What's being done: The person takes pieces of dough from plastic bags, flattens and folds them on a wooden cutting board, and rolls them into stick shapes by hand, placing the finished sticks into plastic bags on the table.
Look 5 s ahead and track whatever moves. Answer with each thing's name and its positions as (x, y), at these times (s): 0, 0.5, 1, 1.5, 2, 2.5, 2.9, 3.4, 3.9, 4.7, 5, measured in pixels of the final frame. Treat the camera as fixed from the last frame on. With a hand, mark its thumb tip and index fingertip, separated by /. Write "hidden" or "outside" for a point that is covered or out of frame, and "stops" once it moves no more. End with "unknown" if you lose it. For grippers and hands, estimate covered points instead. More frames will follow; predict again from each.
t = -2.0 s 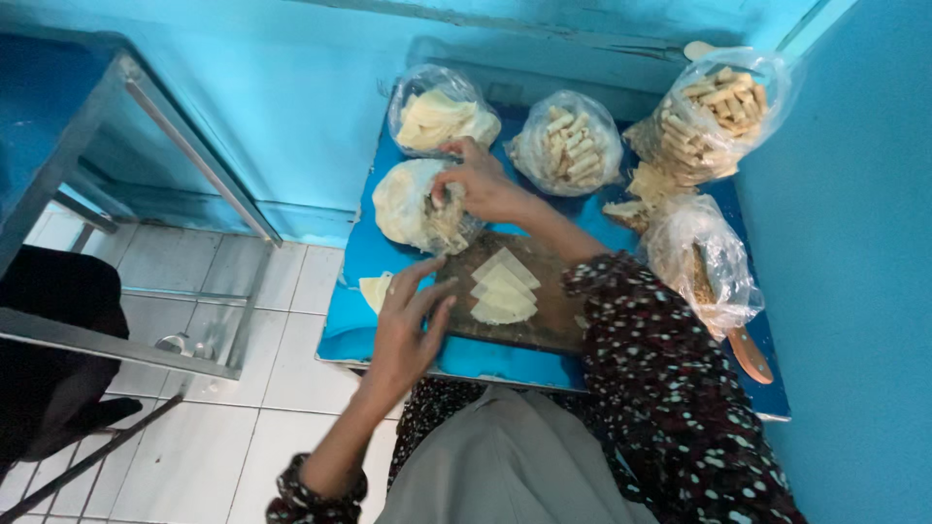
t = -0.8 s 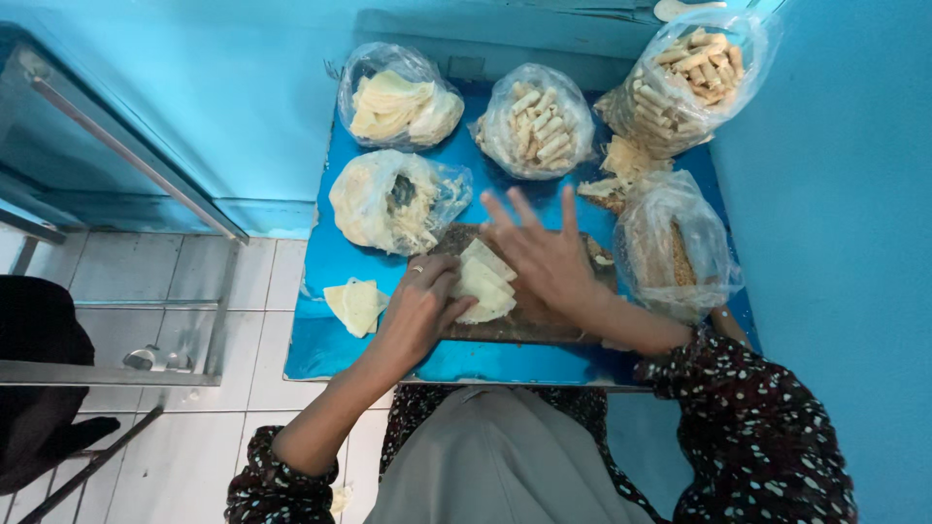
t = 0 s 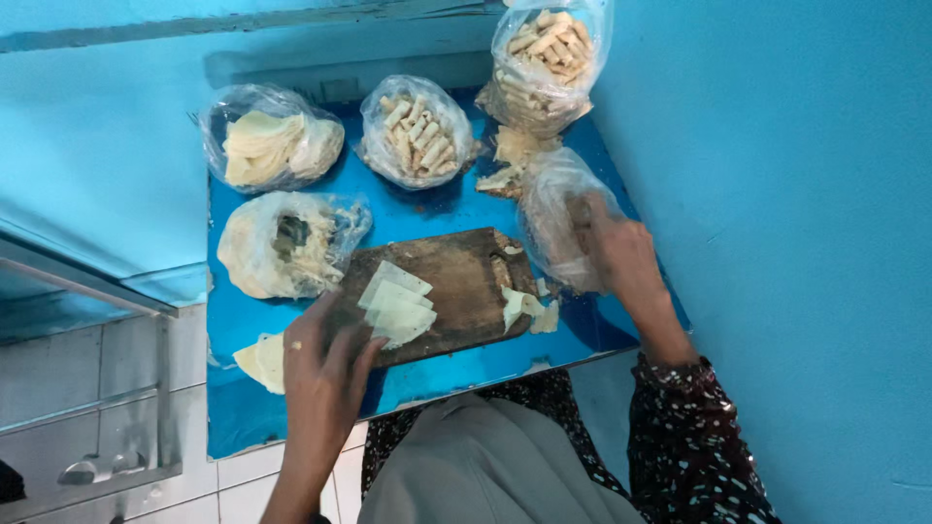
left hand: (377, 345)/(359, 327) (365, 357)/(348, 351) (402, 345)/(383, 334) (403, 342)/(396, 340) (399, 350)/(403, 328) (405, 331)/(397, 315) (405, 354)/(407, 329) (407, 322)/(400, 320) (402, 330)/(401, 323) (398, 313)/(399, 305) (399, 317)/(398, 309)
right hand: (596, 232)/(593, 192) (599, 239)/(617, 210) (419, 323)/(421, 304) (443, 331)/(423, 309) (448, 314)/(441, 285) (444, 320)/(443, 280) (430, 327)/(422, 296) (420, 313)/(406, 282) (415, 313)/(402, 288) (413, 317)/(408, 300) (411, 302)/(411, 286)

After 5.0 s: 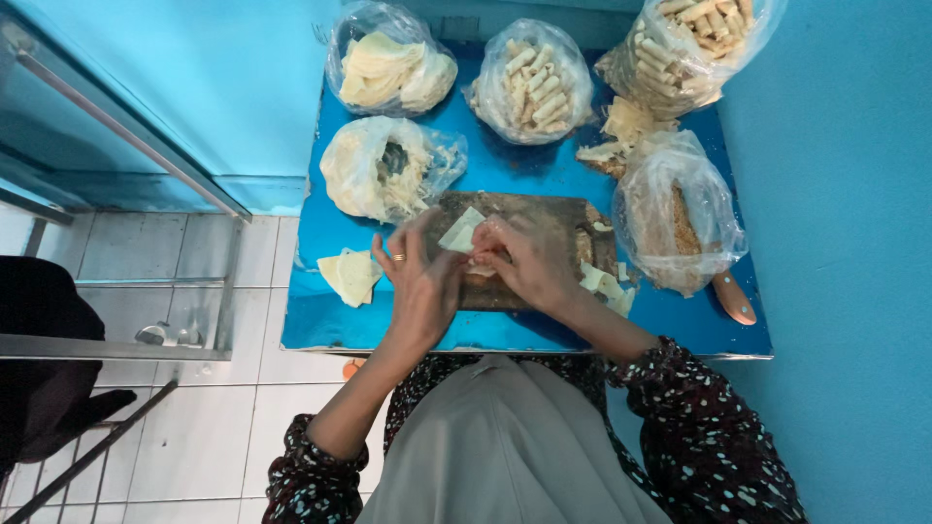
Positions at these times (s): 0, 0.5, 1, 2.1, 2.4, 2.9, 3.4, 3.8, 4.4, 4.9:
triangular dough wrapper: (460, 243) (460, 243) (460, 243) (483, 256) (483, 256) (476, 258) (465, 254) (468, 260) (486, 258) (487, 258)
left hand: (461, 269)/(462, 260) (463, 267)/(457, 241) (467, 268)/(442, 237) (469, 271)/(465, 265) (468, 275)/(462, 259) (450, 269)/(434, 263) (458, 273)/(451, 267) (461, 275)/(453, 273) (466, 273)/(463, 258) (469, 265)/(465, 256)
right hand: (476, 257)/(481, 241) (474, 253)/(475, 239) (458, 218)/(465, 170) (578, 70)/(606, 14) (681, 208)/(692, 187) (676, 223)/(705, 200) (480, 273)/(479, 248) (487, 287)/(470, 253) (509, 263)/(511, 221) (509, 265)/(518, 220)

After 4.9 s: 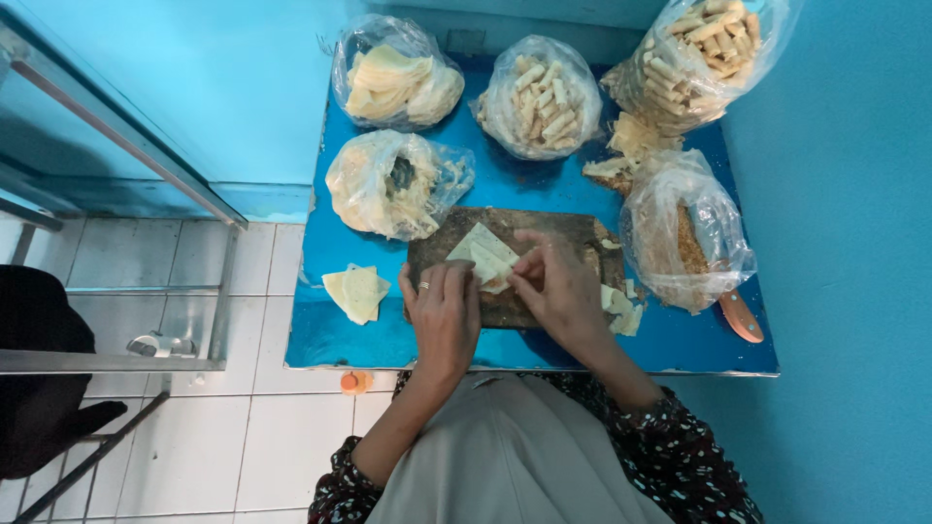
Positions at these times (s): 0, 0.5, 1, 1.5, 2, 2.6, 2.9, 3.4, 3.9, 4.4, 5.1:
triangular dough wrapper: (491, 271) (489, 271) (483, 269) (479, 260) (481, 262) (480, 259) (472, 250) (481, 255) (487, 249) (474, 241) (496, 190)
left hand: (473, 277)/(469, 268) (465, 299)/(472, 280) (468, 293)/(468, 280) (472, 288)/(468, 276) (469, 270)/(468, 267) (469, 271)/(467, 259) (468, 261)/(469, 251) (467, 260)/(468, 243) (469, 253)/(468, 239) (467, 263)/(459, 223) (466, 262)/(466, 241)
right hand: (513, 278)/(522, 233) (511, 279)/(527, 235) (499, 283)/(497, 254) (490, 273)/(489, 248) (487, 261)/(489, 241) (482, 258)/(482, 236) (482, 264)/(483, 250) (485, 256)/(488, 234) (487, 254)/(487, 219) (483, 224)/(473, 199) (499, 195)/(510, 152)

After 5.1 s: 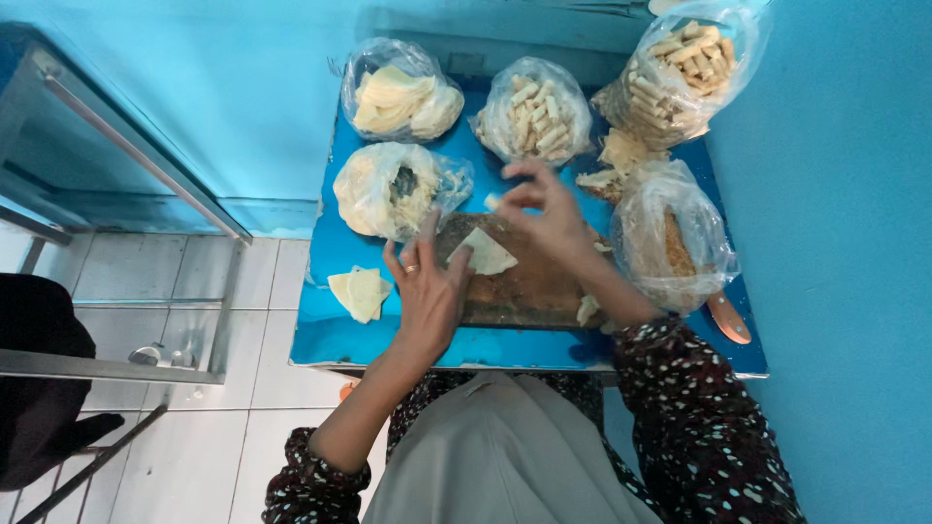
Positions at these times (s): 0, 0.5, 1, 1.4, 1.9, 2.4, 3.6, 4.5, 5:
left hand: (465, 272)/(465, 251) (472, 282)/(468, 275) (477, 296)/(473, 273) (457, 278)/(448, 262) (462, 276)/(451, 268) (466, 275)/(462, 268) (482, 285)/(483, 266) (476, 263)/(474, 241) (472, 272)/(473, 258)
right hand: (497, 207)/(507, 166) (566, 93)/(590, 43) (663, 263)/(667, 229) (669, 253)/(700, 224) (489, 274)/(499, 251) (522, 275)/(527, 237) (506, 282)/(510, 250) (490, 270)/(493, 243) (492, 271)/(496, 247)

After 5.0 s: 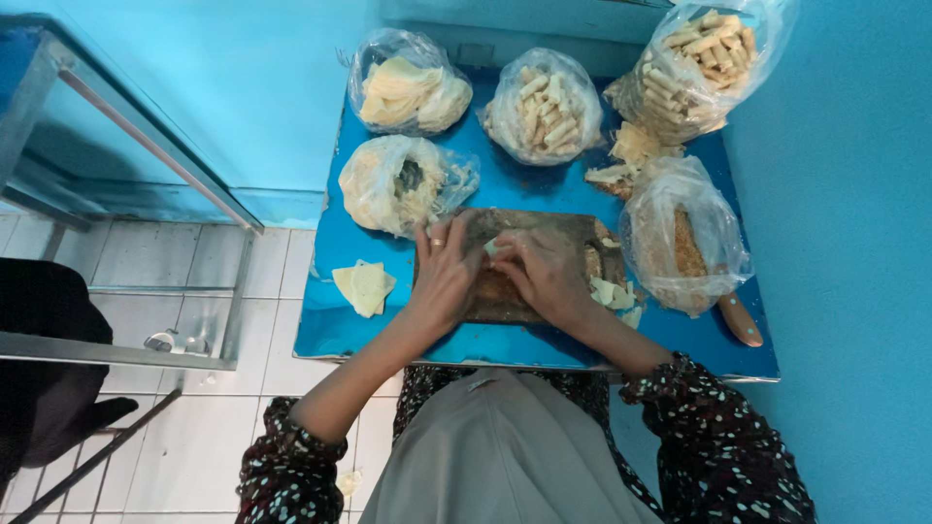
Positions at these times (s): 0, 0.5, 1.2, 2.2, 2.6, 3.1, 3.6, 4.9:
triangular dough wrapper: (492, 249) (492, 257) (489, 254) (484, 250) (488, 252) (566, 139) hidden hidden
small stack of dough wrappers: (363, 285) (363, 285) (363, 285) (363, 285) (363, 285) (363, 285) (363, 285) (495, 295)
left hand: (479, 266)/(480, 252) (484, 273)/(484, 264) (481, 273)/(486, 262) (417, 279)/(400, 241) (334, 308)/(310, 283) (344, 313)/(326, 291) (350, 298)/(332, 276) (435, 319)/(428, 292)
right hand: (499, 266)/(503, 242) (501, 270)/(506, 235) (496, 265)/(502, 240) (495, 239)/(479, 208) (497, 258)/(486, 224) (565, 145)/(583, 107) (572, 91)/(596, 52) (502, 308)/(501, 268)

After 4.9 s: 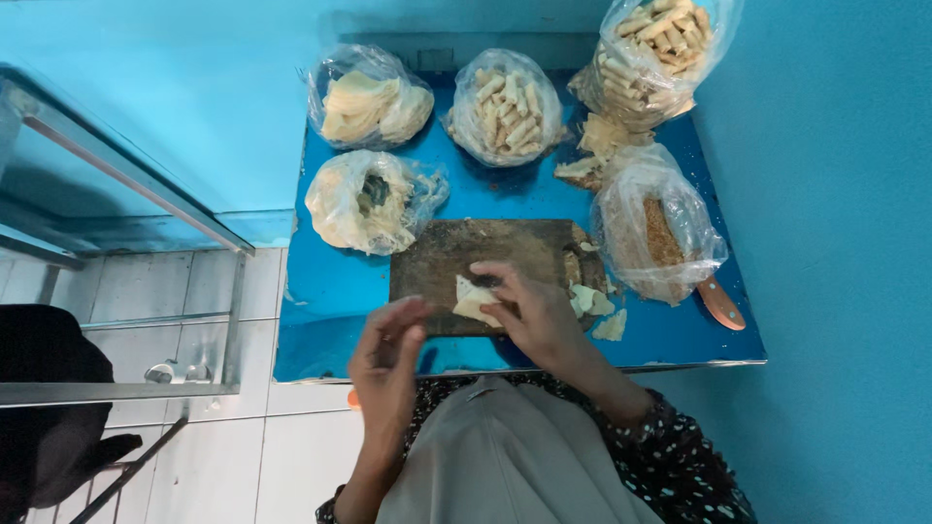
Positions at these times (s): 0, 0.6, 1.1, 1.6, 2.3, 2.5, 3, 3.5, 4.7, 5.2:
small stack of dough wrappers: (475, 300) (450, 294) (425, 304) (402, 309) (465, 305) (465, 307) (403, 315) (399, 314) (324, 308) (324, 308)
perforated dough wrapper: hidden hidden (529, 252) (468, 268) stops
thin dough wrapper: hidden hidden hidden hidden hidden hidden (516, 264) (467, 289) (465, 303) (456, 311)
left hand: (420, 329)/(411, 302) (428, 306)/(458, 299) (385, 315)/(411, 308) (360, 327)/(386, 316) (436, 320)/(456, 307) (471, 331)/(467, 309) (394, 318)/(394, 308) (391, 320)/(390, 308) (444, 293)/(451, 261) (434, 312)/(427, 304)
right hand: (488, 310)/(483, 271) (462, 332)/(469, 287) (540, 254)/(555, 223) (517, 273)/(519, 247) (482, 307)/(485, 281) (491, 313)/(494, 278) (522, 276)/(539, 251) (472, 320)/(459, 297) (541, 278)/(540, 236) (494, 281)/(494, 243)

